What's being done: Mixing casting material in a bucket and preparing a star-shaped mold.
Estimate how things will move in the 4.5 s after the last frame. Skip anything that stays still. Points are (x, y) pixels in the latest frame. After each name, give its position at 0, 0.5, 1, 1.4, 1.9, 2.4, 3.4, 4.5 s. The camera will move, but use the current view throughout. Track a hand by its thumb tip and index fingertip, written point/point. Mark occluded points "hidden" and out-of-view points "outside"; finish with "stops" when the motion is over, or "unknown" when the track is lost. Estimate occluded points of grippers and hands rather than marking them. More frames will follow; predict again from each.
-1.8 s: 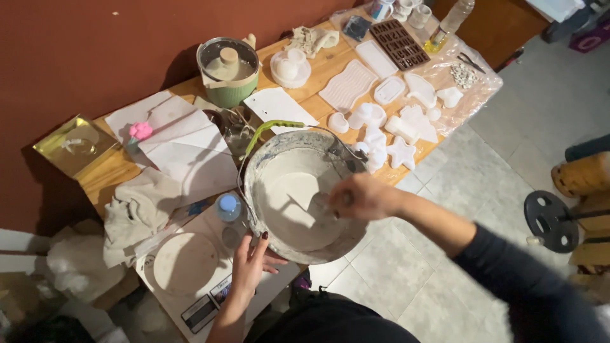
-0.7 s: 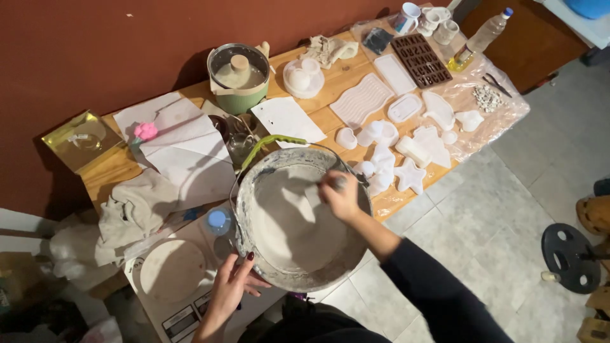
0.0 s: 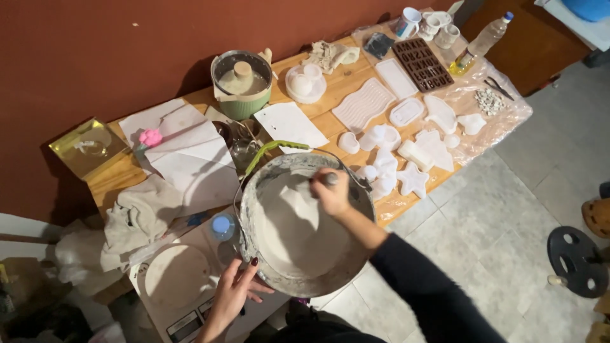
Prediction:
wooden-handled trowel: (313, 186) (341, 218) (329, 213) (330, 245) (317, 238) (311, 200) (319, 199) (298, 170)
right hand: (315, 184)/(314, 185) (345, 211)/(341, 208) (331, 222)/(328, 221) (347, 233)/(344, 240) (321, 251)/(328, 258) (316, 203)/(318, 205) (319, 211)/(323, 212) (290, 148)/(301, 140)

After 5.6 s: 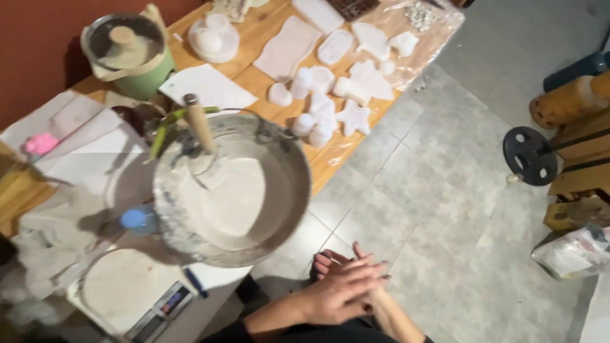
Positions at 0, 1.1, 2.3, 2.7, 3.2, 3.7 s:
star-shaped silicone mold: (354, 117) (341, 124) (380, 40) (354, 106) (346, 253) outside
left hand: (370, 306)/(385, 277) (361, 137)/(345, 122) (393, 83)/(356, 68) (385, 107)/(368, 102) (322, 282)/(320, 279) outside
right hand: (356, 242)/(325, 250) (368, 128)/(364, 125) (414, 37)/(417, 26) (392, 88)/(379, 81) (365, 241)/(354, 246) (271, 287)/(270, 294)

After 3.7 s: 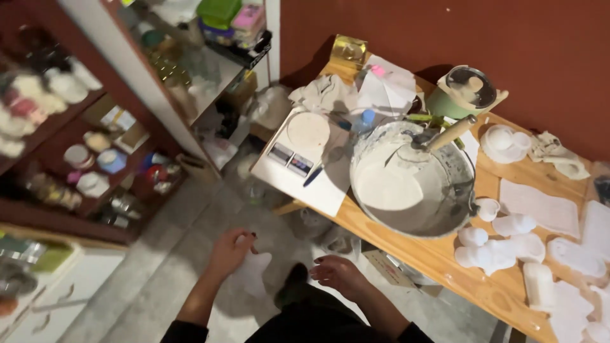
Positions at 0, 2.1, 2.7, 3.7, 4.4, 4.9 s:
star-shaped silicone mold: (252, 272) hidden hidden (289, 150) (290, 140) (289, 144)
square white board: (310, 167) (310, 167) (310, 167) (315, 167) (299, 192) (283, 239)
right hand: (326, 260)/(317, 261) (338, 71)/(356, 66) (307, 209)/(307, 211) (333, 219)/(335, 229) (311, 257)/(310, 255) (286, 321)/(286, 318)

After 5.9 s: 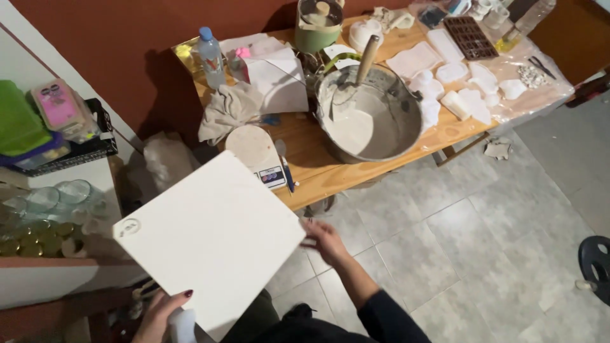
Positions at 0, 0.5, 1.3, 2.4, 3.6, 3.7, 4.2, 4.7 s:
star-shaped silicone mold: (182, 326) (149, 293) (146, 279) (139, 274) (365, 268) (385, 267) (522, 284) (526, 280)
square white board: (210, 243) (182, 226) (181, 209) (178, 206) (393, 164) (413, 160) (591, 231) (598, 232)
spoon with dark blue handle: (286, 169) (286, 169) (302, 175) (323, 209) (507, 311) (544, 325) (559, 335) (560, 315)
thin wooden skewer: (282, 157) (282, 157) (282, 157) (282, 157) (489, 267) (533, 278) (609, 318) (569, 290)
left hand: (184, 290)/(188, 282) (154, 283)/(158, 269) (148, 270)/(154, 255) (145, 269)/(151, 248) unknown
right hand: (307, 223)/(305, 225) (296, 175)/(299, 172) (298, 189)/(307, 190) (323, 220)/(328, 216) (479, 309)/(474, 309) (507, 319)/(506, 315) (533, 316)/(532, 314) (533, 312)/(529, 311)

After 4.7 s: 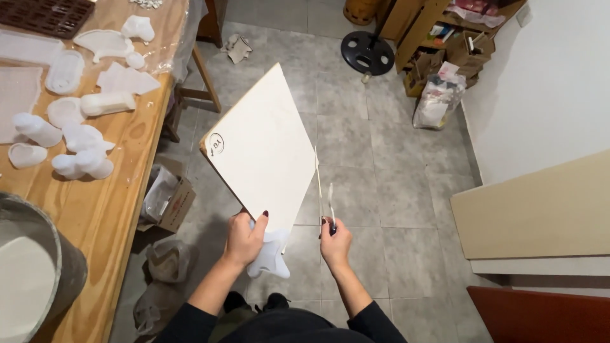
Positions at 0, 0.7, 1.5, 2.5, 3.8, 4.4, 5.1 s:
gray bucket with green handle: (29, 267) (29, 267) (29, 267) (29, 267) outside outside outside
star-shaped silicone mold: (270, 255) (266, 265) (263, 277) (283, 264) outside outside (180, 293)
square white board: (264, 154) (271, 166) (279, 180) (300, 184) (260, 210) (212, 221) (174, 196)
spoon with dark blue handle: (332, 210) (363, 202) (343, 173) (380, 220) hidden (271, 240) (239, 202)
thin wooden skewer: (318, 186) (367, 170) (383, 158) (399, 199) (329, 217) (277, 204) (234, 158)
left hand: (265, 215)/(265, 211) (266, 220)/(266, 220) (269, 231)/(272, 230) (284, 225)/(284, 218) outside outside (172, 256)/(174, 248)
right hand: (323, 224)/(322, 223) (343, 210)/(341, 209) (337, 181)/(341, 186) (372, 223)/(369, 227) (308, 212)/(309, 214) (262, 211)/(265, 212) (220, 187)/(224, 187)

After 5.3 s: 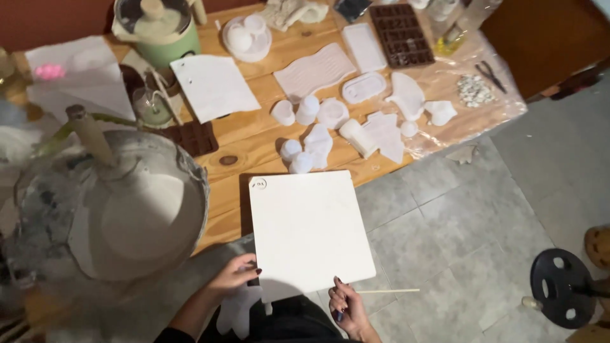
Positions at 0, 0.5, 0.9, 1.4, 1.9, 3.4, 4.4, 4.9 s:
star-shaped silicone mold: (237, 308) (232, 329) (236, 331) (239, 333) (232, 311) hidden (287, 249) (282, 253)
square white board: (311, 233) (308, 239) (304, 257) (280, 235) (274, 209) (242, 194) stops
spoon with dark blue handle: (340, 313) (345, 315) (367, 310) (334, 274) (306, 267) (277, 170) (267, 191) (267, 191)
thin wooden skewer: (386, 292) (404, 302) (415, 277) (379, 248) (356, 255) (255, 151) (257, 164) (257, 164)
left hand: (262, 273)/(266, 268) (261, 299)/(267, 287) (279, 330)/(285, 306) (264, 296)/(267, 296) (236, 269)/(241, 265) unknown
right hand: (340, 282)/(341, 286) (349, 287)/(350, 295) (367, 277)/(374, 287) (335, 244)/(341, 253) (313, 237)/(315, 244) (286, 187)/(291, 176) (307, 258)/(315, 234) (311, 245)/(319, 228)

